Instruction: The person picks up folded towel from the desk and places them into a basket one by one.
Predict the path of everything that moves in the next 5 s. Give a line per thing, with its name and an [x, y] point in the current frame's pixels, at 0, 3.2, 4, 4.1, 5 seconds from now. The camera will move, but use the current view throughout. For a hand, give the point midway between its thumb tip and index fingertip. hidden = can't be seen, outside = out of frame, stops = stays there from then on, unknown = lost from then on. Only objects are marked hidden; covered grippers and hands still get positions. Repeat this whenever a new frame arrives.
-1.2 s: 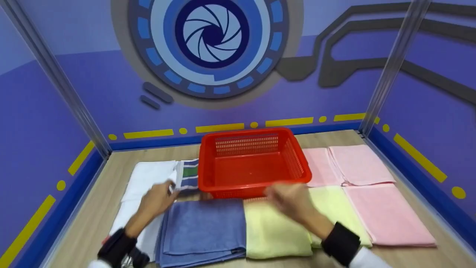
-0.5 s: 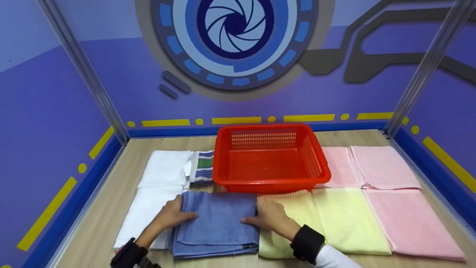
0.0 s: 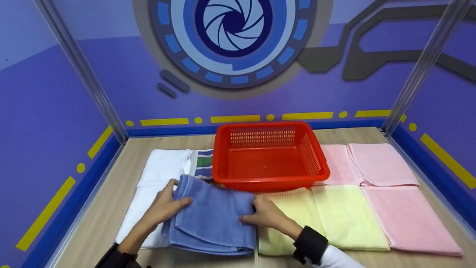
folded blue towel: [213, 217] [267, 157] stops
left hand: [191, 195] [258, 219] [268, 209] [262, 212] [266, 215]
right hand: [250, 218] [312, 212] [300, 208] stops

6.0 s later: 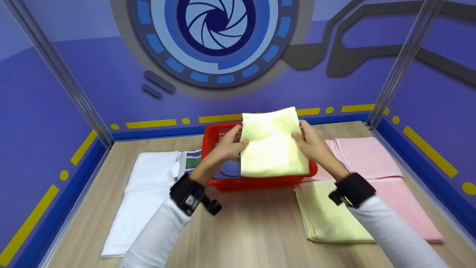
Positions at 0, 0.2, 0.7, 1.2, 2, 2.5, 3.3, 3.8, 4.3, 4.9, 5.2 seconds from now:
folded yellow towel: [272, 144] [273, 133] [274, 131] [275, 140] [274, 152] stops
folded yellow towel: [331, 214] [331, 214] [331, 214] [331, 214] [331, 214] [334, 216] [320, 226] [298, 225] [287, 222] [271, 220] [267, 220]
left hand: [252, 139] [253, 130] [254, 137] [257, 151] [246, 157] [227, 222] [229, 225] stops
right hand: [296, 132] [295, 123] [293, 129] [295, 136] [319, 143] [335, 199] [321, 203] [302, 202] [310, 209] [295, 210] [293, 208]

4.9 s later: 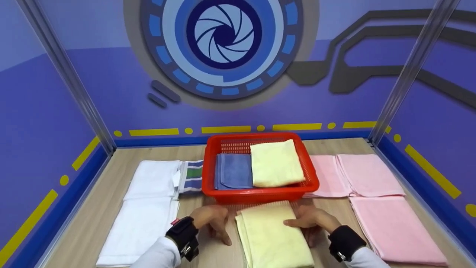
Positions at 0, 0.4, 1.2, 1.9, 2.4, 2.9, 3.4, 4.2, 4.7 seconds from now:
folded yellow towel: [273, 236] [270, 236] [266, 240] [267, 240] [267, 240] [264, 235] [257, 231] [241, 158] [238, 163]
right hand: [296, 225] [294, 224] [293, 244] [292, 244] [290, 244] [287, 231] [279, 221] [265, 154] [260, 161]

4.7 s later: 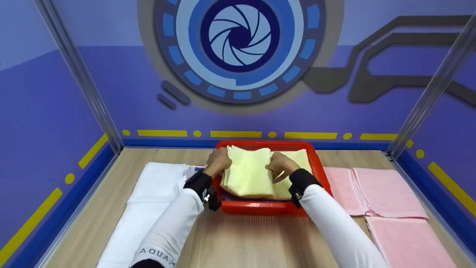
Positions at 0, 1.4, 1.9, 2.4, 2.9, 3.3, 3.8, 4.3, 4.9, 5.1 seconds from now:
folded pink towel: [407, 243] hidden [404, 256] [374, 254] [342, 251] [312, 249] [283, 247] stops
left hand: [230, 163] [212, 233] [212, 233] [213, 233] [213, 232] [212, 233] [213, 232] [258, 241] [264, 244] [267, 242]

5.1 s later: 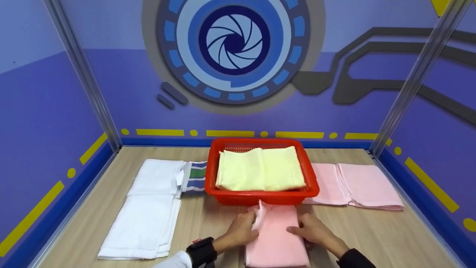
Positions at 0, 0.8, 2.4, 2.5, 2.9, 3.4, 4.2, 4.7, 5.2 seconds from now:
folded pink towel: [276, 236] [274, 234] [280, 167] stops
folded pink towel: [328, 183] [328, 183] [328, 183] [328, 183] [328, 183] [326, 193] [336, 229] [333, 231] [332, 231]
left hand: [259, 228] [258, 225] [262, 166] [259, 168] [214, 184] [212, 221] stops
right hand: [294, 234] [295, 230] [298, 160] [301, 160] [323, 179] [323, 202] [340, 232] [343, 239] [346, 237]

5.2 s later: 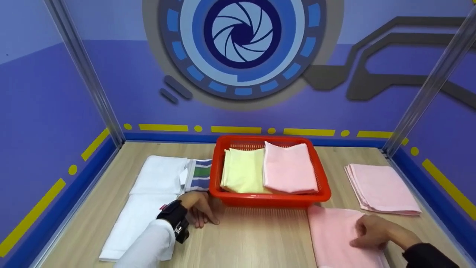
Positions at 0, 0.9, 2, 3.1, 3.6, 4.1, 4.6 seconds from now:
folded pink towel: [345, 240] [290, 241] [265, 242] [268, 241] [267, 240] [267, 244] [255, 183]
left hand: [216, 225] [216, 226] [221, 229] [252, 239] [249, 236] [249, 234] [233, 178]
right hand: [359, 244] [304, 247] [289, 250] [288, 239] [289, 233] [289, 232] [281, 180]

